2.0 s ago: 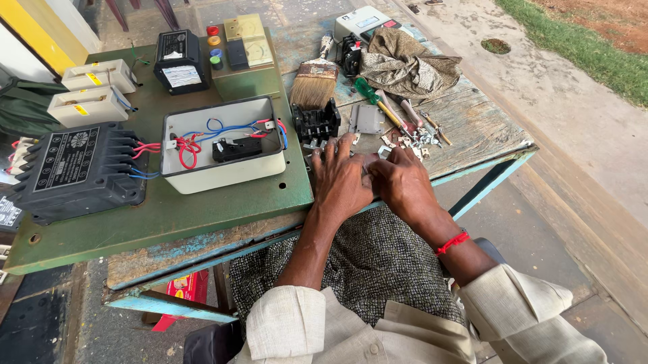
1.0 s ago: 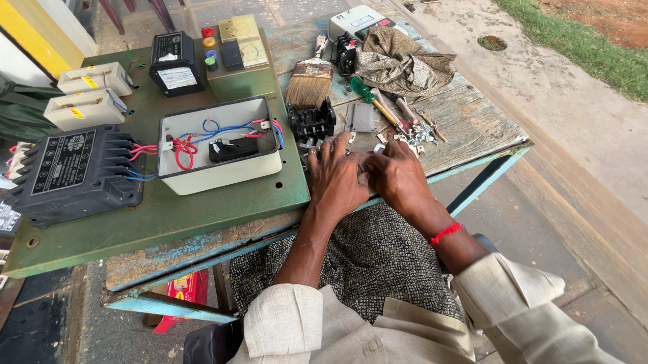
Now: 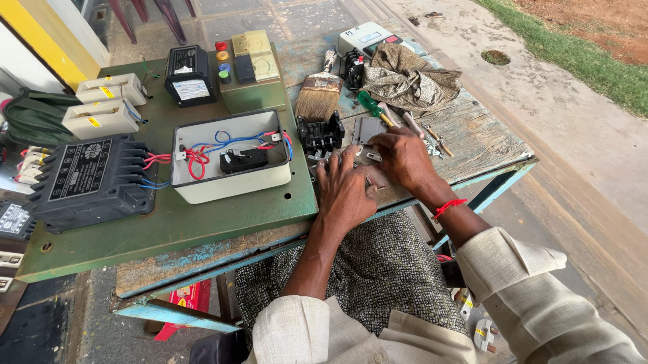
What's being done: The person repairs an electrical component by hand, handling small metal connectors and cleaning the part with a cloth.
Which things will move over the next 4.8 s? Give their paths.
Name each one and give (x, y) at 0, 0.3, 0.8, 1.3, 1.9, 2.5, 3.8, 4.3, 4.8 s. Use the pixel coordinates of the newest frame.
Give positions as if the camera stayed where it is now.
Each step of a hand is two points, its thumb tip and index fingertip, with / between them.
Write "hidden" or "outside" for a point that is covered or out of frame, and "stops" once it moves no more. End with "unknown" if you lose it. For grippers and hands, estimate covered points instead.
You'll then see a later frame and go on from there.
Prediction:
left hand: (371, 193)/(366, 182) (374, 193)/(365, 176) (381, 192)/(364, 172) (380, 196)/(364, 168) (381, 198)/(364, 171) stops
right hand: (374, 149)/(371, 142) (369, 157)/(362, 142) (361, 157)/(357, 142) (378, 169)/(377, 164) (379, 182)/(381, 177) (382, 184)/(383, 177) stops

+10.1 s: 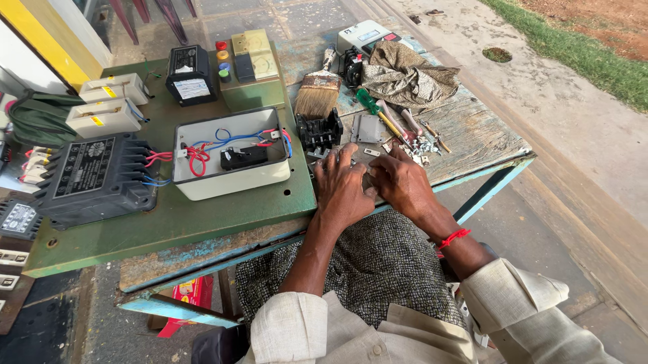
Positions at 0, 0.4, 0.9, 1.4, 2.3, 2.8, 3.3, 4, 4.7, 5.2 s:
right hand: (374, 173)/(375, 164) (377, 179)/(384, 174) (397, 175)/(395, 170) (375, 181)/(378, 176) (385, 187)/(388, 186) (382, 188)/(386, 186) (377, 182)/(381, 179) (371, 178)/(376, 174) (380, 185)/(383, 182) (381, 186)/(384, 182)

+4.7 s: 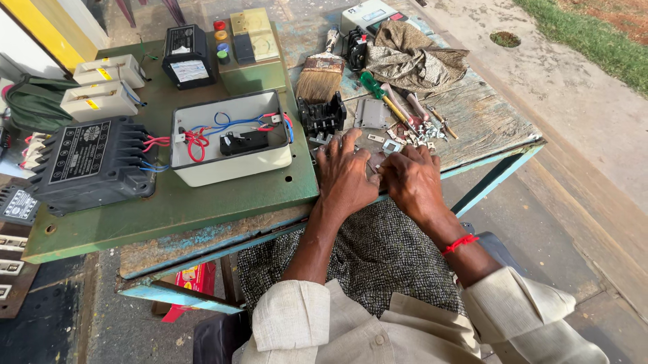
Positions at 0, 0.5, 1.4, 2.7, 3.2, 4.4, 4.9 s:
right hand: (385, 173)/(388, 169) (386, 173)/(389, 170) (385, 176)/(389, 173) (378, 167)/(384, 163) stops

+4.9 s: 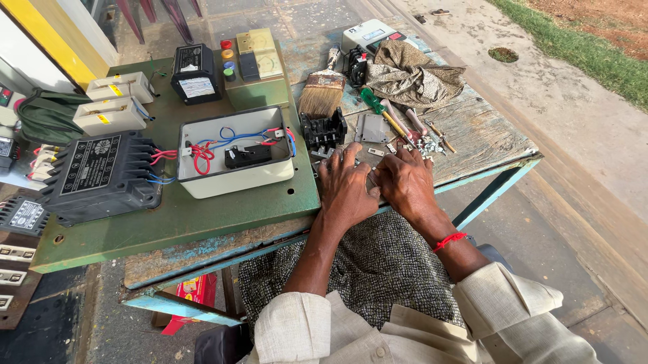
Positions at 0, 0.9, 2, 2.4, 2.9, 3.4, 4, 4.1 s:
right hand: (376, 176)/(382, 172) (382, 183)/(387, 180) (385, 186)/(390, 183) (383, 184)/(388, 182) (377, 179)/(384, 174) (385, 185)/(387, 179) (385, 192)/(385, 181) (385, 192)/(385, 180)

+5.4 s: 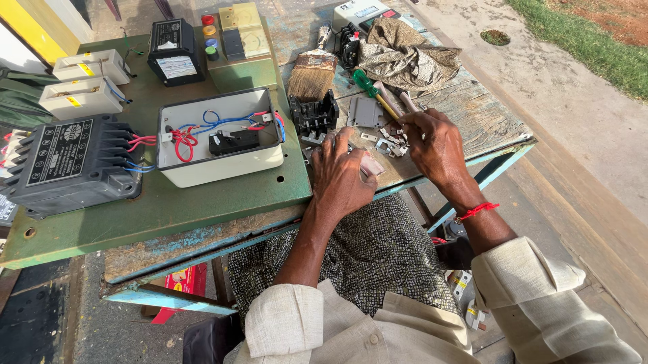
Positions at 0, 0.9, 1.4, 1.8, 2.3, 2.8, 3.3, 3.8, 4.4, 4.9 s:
small flat metal contact strip: (368, 136) (368, 136) (370, 135) (372, 153) (363, 168) hidden hidden hidden hidden hidden
left hand: (368, 181)/(360, 157) (360, 173)/(354, 147) (364, 175)/(355, 153) (361, 174)/(354, 153) (362, 178)/(355, 155) (364, 176)/(355, 155) (364, 178)/(355, 153) (362, 181)/(354, 155) (359, 178)/(352, 150) (356, 175)/(349, 146)
right hand: (408, 127)/(403, 121) (380, 139)/(383, 130) (373, 143)/(374, 136) (382, 163)/(380, 156) (373, 177)/(365, 165) (372, 177)/(363, 165) (369, 164)/(372, 168) (371, 172)/(374, 173) (368, 161)/(372, 160) (357, 153)/(363, 153)

